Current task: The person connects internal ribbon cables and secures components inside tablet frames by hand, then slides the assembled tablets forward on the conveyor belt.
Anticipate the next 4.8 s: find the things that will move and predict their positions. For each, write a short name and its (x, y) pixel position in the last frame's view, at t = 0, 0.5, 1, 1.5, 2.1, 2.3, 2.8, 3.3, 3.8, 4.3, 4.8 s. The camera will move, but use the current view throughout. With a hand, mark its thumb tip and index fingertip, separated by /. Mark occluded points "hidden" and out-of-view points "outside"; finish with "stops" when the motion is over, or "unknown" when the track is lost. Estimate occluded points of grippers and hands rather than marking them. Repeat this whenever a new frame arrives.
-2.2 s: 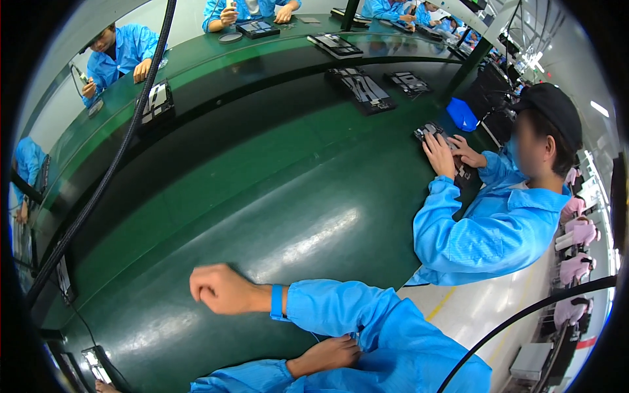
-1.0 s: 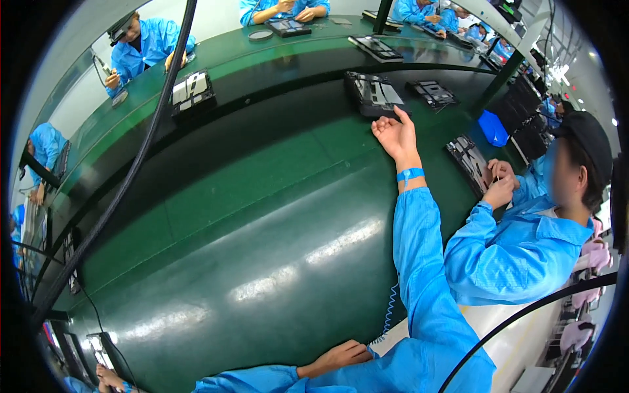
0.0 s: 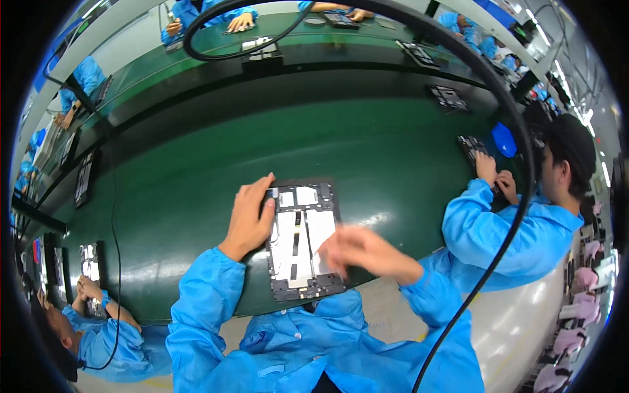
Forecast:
open black tablet frame with ribbon cables: (303, 239) (310, 244) (287, 241) (283, 237) (282, 237) (282, 236) (280, 236) (285, 232) (289, 230) stops
left hand: (269, 199)/(270, 175) (271, 225)/(277, 192) (265, 237)/(275, 193) (263, 238)/(277, 196) (264, 236)/(281, 199) (264, 238)/(282, 200) (266, 230)/(280, 199) (267, 233)/(279, 224) (268, 236)/(278, 227) (268, 232)/(268, 229) (271, 232)/(276, 221)
right hand: (329, 250)/(320, 252) (300, 198)/(295, 191) (295, 207)/(300, 203) (289, 205)/(296, 208) (288, 203)/(295, 206) (291, 207)/(299, 208) (296, 216)/(304, 213) (296, 212)/(304, 209) (297, 210)/(305, 209) (300, 211)/(308, 210) (304, 214)/(313, 212)

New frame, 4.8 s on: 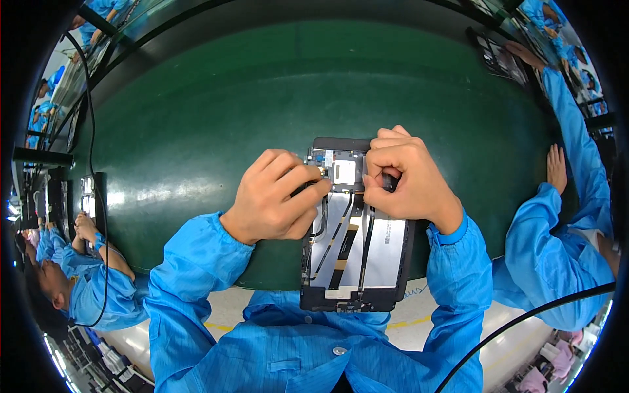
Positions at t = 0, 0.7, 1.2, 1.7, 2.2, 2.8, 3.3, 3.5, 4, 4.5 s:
open black tablet frame with ribbon cables: (356, 226) (361, 226) (367, 224) (373, 223) (370, 224) (370, 224) (370, 221) (369, 219) (365, 219) (373, 226)
left hand: (307, 202)/(321, 187) (315, 217)/(331, 199) (317, 201)/(332, 183) (326, 184)/(338, 182) (317, 191)/(325, 199) (315, 210)/(345, 208) (324, 254)/(344, 241) (325, 261)/(343, 248) (315, 242)/(345, 229) (339, 216)/(364, 188)
right hand: (373, 184)/(391, 184) (375, 181)/(394, 180) (366, 164)/(381, 171) (368, 157)/(381, 163) (380, 179)/(393, 180) (387, 191)/(401, 188) (387, 187)/(401, 185) (387, 186)/(400, 184) (386, 187)/(399, 183) (394, 183)/(406, 180)

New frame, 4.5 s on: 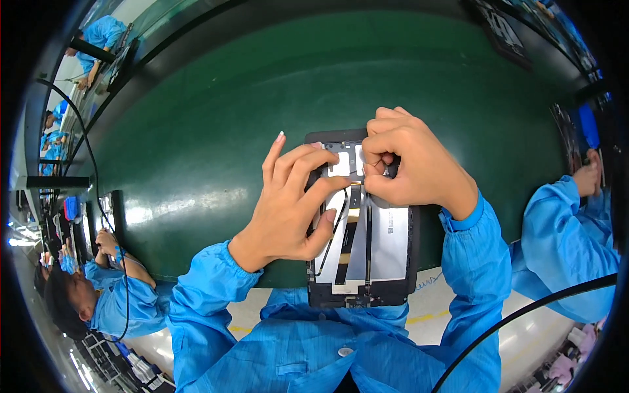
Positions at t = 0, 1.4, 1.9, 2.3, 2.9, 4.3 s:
open black tablet frame with ribbon cables: (360, 220) (349, 214) (343, 214) (341, 207) stops
left hand: (326, 213)/(348, 182) (312, 250)/(333, 241) (278, 212)/(297, 193) (284, 207)/(296, 188) (317, 227)/(302, 188) (301, 219)/(303, 191)
right hand: (379, 174)/(390, 170) (389, 198)/(398, 196) (386, 200)/(397, 195) (387, 194)/(398, 190) (388, 194)/(397, 190) (396, 187)/(405, 183)

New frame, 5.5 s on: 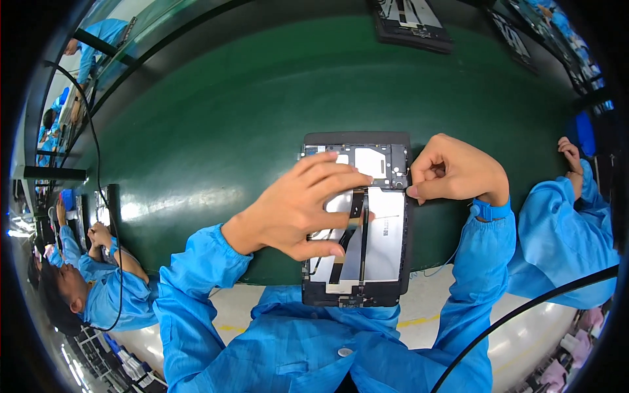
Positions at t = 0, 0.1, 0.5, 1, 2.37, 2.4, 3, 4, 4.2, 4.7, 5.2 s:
open black tablet frame with ribbon cables: (356, 219) (356, 219) (360, 215) (370, 209) (381, 203) (383, 202) (368, 206) (362, 212) (359, 213) (359, 212) (343, 217)
left hand: (344, 255)/(353, 218) (348, 265)/(364, 223) (357, 252)/(371, 222) (369, 251)/(376, 212) (388, 228)/(390, 206) (389, 228)/(390, 206) (378, 228)/(385, 207) (377, 235)/(376, 214) (375, 236)/(373, 214) (373, 235)/(381, 210) (316, 226)/(328, 200)
right hand: (413, 196)/(425, 200) (412, 197)/(423, 202) (415, 192)/(428, 198) (419, 187)/(434, 191) (394, 151)/(395, 147) (395, 151)/(394, 146) (405, 182)/(386, 125) (402, 186)/(378, 131) (399, 185)/(377, 133) (392, 179)/(378, 133) (375, 147)/(374, 121)

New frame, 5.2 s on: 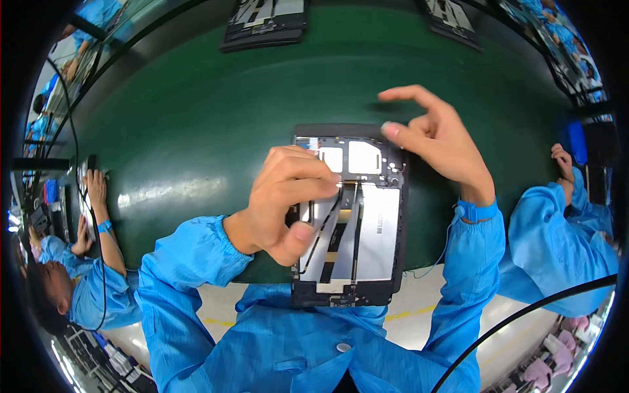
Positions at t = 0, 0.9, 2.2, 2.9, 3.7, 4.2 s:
open black tablet frame with ribbon cables: (349, 216) (343, 206) (352, 214) (349, 211) (348, 213) (323, 224)
left hand: (318, 225)/(333, 196) (278, 261)/(285, 254) (283, 264)/(294, 260) (279, 238)/(292, 229) (280, 236)/(291, 229) (273, 238)/(274, 231)
right hand: (384, 141)/(383, 113) (321, 227)/(320, 224) (321, 228)/(328, 227) (314, 212)/(310, 208) (315, 213)/(312, 209) (291, 202)/(288, 200)

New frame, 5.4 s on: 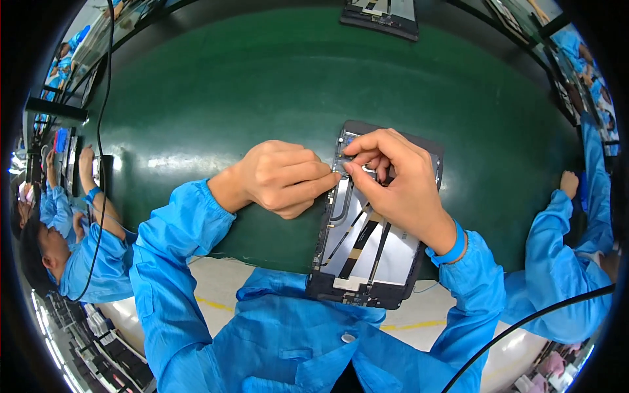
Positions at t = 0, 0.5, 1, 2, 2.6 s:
open black tablet frame with ribbon cables: (374, 216) (376, 210) (387, 217) (440, 71) (439, 20)
left hand: (312, 187)/(334, 174) (314, 177)/(339, 170) (341, 306)/(379, 308) (413, 130)/(452, 111) (377, 39)/(374, 17)
right hand: (356, 165)/(354, 153) (393, 136)/(385, 118) (496, 100)/(492, 91) (478, 117)/(479, 106) (433, 81)/(438, 66)

